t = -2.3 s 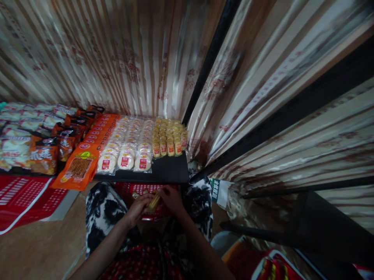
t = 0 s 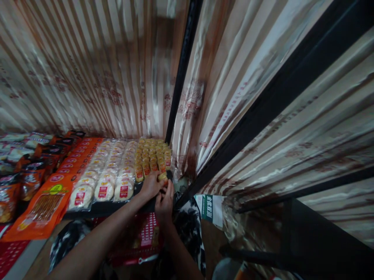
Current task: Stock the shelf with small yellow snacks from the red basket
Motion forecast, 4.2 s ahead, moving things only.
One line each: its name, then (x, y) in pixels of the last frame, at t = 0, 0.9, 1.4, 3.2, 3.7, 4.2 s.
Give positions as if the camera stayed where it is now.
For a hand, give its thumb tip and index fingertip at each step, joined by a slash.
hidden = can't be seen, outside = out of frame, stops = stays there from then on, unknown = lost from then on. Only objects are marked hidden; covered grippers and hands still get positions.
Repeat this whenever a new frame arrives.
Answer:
small yellow snack packet with red label: (163, 177) hidden hidden hidden (164, 168) (164, 168)
left hand: (161, 178)/(162, 174) (165, 161)/(165, 156) (167, 162)/(169, 159) (165, 163)/(170, 161) (161, 176)/(166, 173) (155, 182)/(161, 175)
right hand: (163, 194)/(171, 180) (154, 184)/(158, 172) (154, 185)/(158, 173) (157, 183)/(163, 172) (162, 181)/(164, 173) (171, 164)/(175, 159)

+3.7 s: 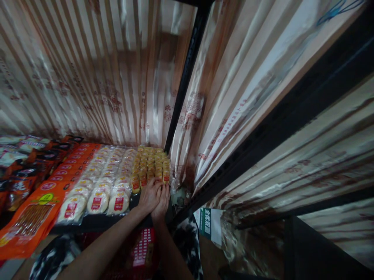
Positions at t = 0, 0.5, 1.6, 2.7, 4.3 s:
left hand: (159, 188)/(164, 184) (152, 194)/(159, 186) (163, 195)/(168, 183) (162, 193)/(167, 180) (136, 180)/(136, 169)
right hand: (159, 193)/(161, 184) (170, 175)/(174, 169) (166, 166)/(170, 162) (165, 162)/(167, 159) (166, 158)/(165, 157)

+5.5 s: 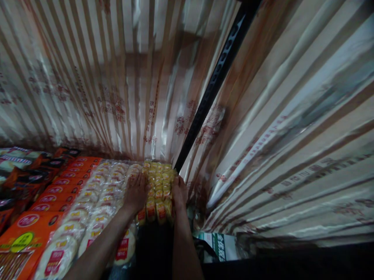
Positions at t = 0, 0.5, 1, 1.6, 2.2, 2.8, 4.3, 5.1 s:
small yellow snack packet with red label: (168, 209) (168, 209) (171, 204) (175, 199) (175, 201) hidden hidden hidden
left hand: (147, 186)/(146, 175) (148, 179)/(148, 173) (153, 183)/(151, 172) (160, 237)/(167, 218) (154, 237)/(163, 218) stops

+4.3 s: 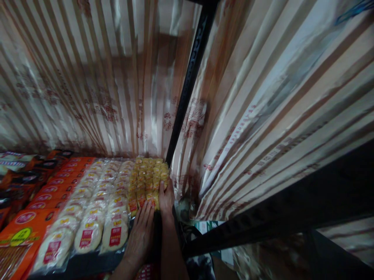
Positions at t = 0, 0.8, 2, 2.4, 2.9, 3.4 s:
left hand: (146, 223)/(154, 207) (147, 224)/(153, 208) (168, 174)/(169, 173) (167, 172)/(168, 166) (164, 167)/(166, 161) unknown

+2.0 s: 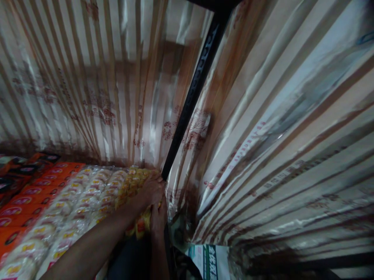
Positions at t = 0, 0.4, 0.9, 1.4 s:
left hand: (164, 189)/(164, 188) (162, 187)/(164, 180) (160, 181)/(163, 174) unknown

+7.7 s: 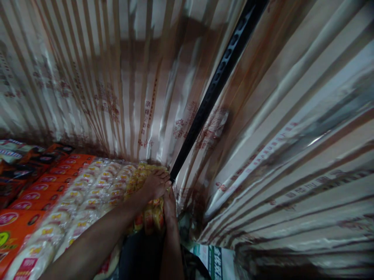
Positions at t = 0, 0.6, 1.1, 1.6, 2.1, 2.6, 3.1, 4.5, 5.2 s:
small yellow snack packet with red label: (158, 218) hidden hidden hidden (165, 210) (159, 226) (158, 229) (156, 233) (156, 233)
left hand: (170, 182)/(171, 179) (154, 234)/(161, 215) (147, 243)/(158, 220) (142, 248)/(155, 223) (141, 253)/(152, 229) (141, 252)/(148, 231) (138, 252)/(146, 229) (44, 255)/(38, 234) (58, 276)/(61, 248)
right hand: (166, 187)/(165, 181) (171, 190)/(172, 183) (171, 200)/(170, 191) (168, 206)/(171, 197) (163, 230)/(172, 216) (157, 236)/(164, 223) (155, 237)/(163, 226) (105, 253)/(116, 230) (93, 260)/(110, 234)

